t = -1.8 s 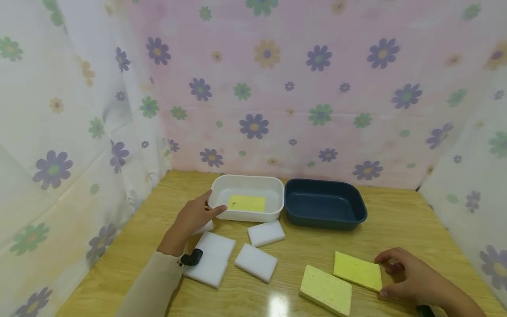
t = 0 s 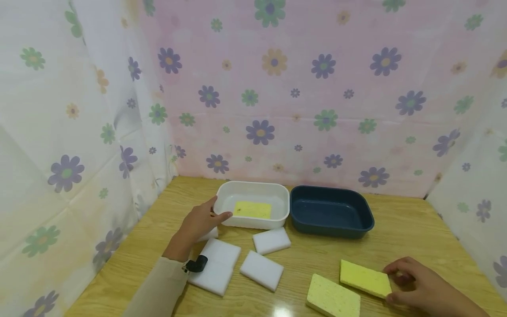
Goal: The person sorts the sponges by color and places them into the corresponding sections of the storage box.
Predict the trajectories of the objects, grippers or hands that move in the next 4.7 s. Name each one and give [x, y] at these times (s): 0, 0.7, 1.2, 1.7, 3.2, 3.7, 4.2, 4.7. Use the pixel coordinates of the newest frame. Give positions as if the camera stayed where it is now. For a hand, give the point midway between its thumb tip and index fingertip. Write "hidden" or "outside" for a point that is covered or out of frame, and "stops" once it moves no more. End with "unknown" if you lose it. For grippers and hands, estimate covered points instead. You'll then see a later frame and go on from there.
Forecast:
bright yellow sponge: [365, 279] [367, 279] [366, 276] [365, 275] [323, 220] [303, 209] [286, 204] [275, 201]
right hand: [381, 281] [384, 285] [383, 283] [381, 279] [336, 223] [315, 212] [297, 205] [285, 200]

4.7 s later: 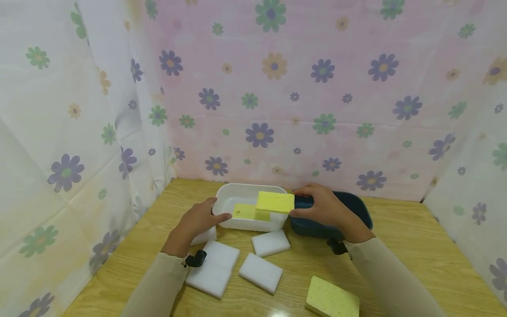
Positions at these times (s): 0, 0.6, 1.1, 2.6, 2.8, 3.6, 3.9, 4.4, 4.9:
bright yellow sponge: [275, 203] [265, 202] [255, 204] [252, 211] stops
right hand: [284, 203] [274, 201] [264, 203] [261, 208] [263, 210] [276, 217] [283, 224] [295, 234] [313, 249]

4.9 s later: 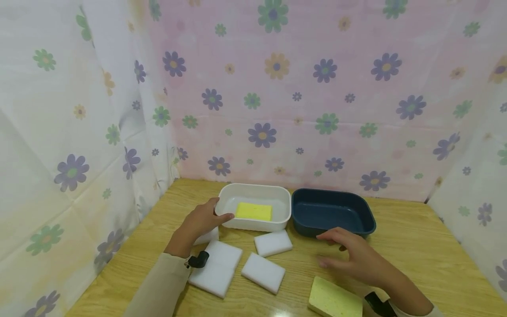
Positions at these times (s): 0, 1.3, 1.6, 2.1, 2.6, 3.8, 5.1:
pale yellow sponge: [336, 299] [334, 299] [331, 291] [331, 291] [330, 286] [322, 265] [295, 217]
right hand: [313, 251] [337, 289] [335, 283] [334, 292] [337, 293] [328, 270] [299, 225]

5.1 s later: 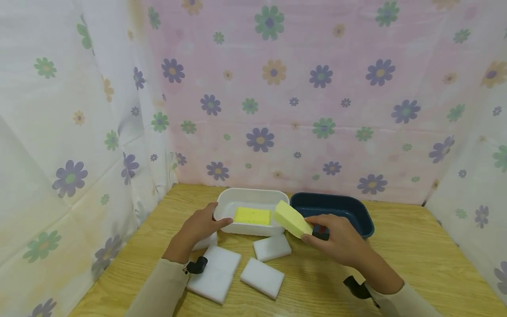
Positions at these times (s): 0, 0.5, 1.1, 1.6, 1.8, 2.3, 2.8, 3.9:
pale yellow sponge: [293, 220] [283, 211] [272, 205] [264, 204] [263, 203] [259, 202] [256, 203] [255, 205]
right hand: [297, 228] [288, 218] [279, 209] [272, 204] [271, 202] [266, 200] [262, 202] [261, 202]

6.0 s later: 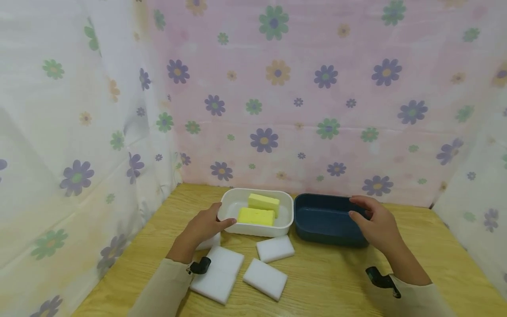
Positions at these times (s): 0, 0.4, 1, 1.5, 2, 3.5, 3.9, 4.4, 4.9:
white sponge: [211, 241] [211, 241] [211, 241] [211, 241] [211, 241] [205, 235] [214, 236] [228, 235] [243, 226]
left hand: [223, 212] [224, 212] [223, 211] [223, 210] [204, 214] [188, 239] [196, 236] [209, 236] [223, 226]
right hand: [343, 203] [355, 210] [351, 216] stops

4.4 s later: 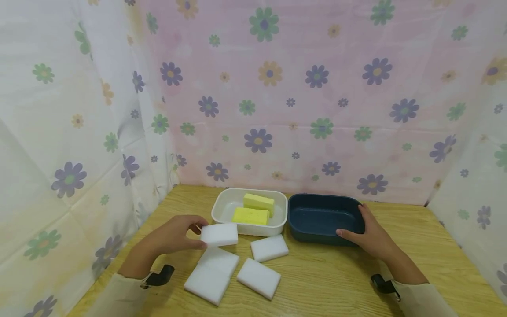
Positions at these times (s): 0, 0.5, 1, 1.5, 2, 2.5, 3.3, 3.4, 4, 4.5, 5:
white sponge: [219, 234] [234, 226] [250, 212] [266, 198] [291, 188] [300, 192] [313, 215] [312, 217] stops
left hand: [204, 236] [217, 226] [232, 212] [248, 200] [273, 190] [282, 195] [296, 214] stops

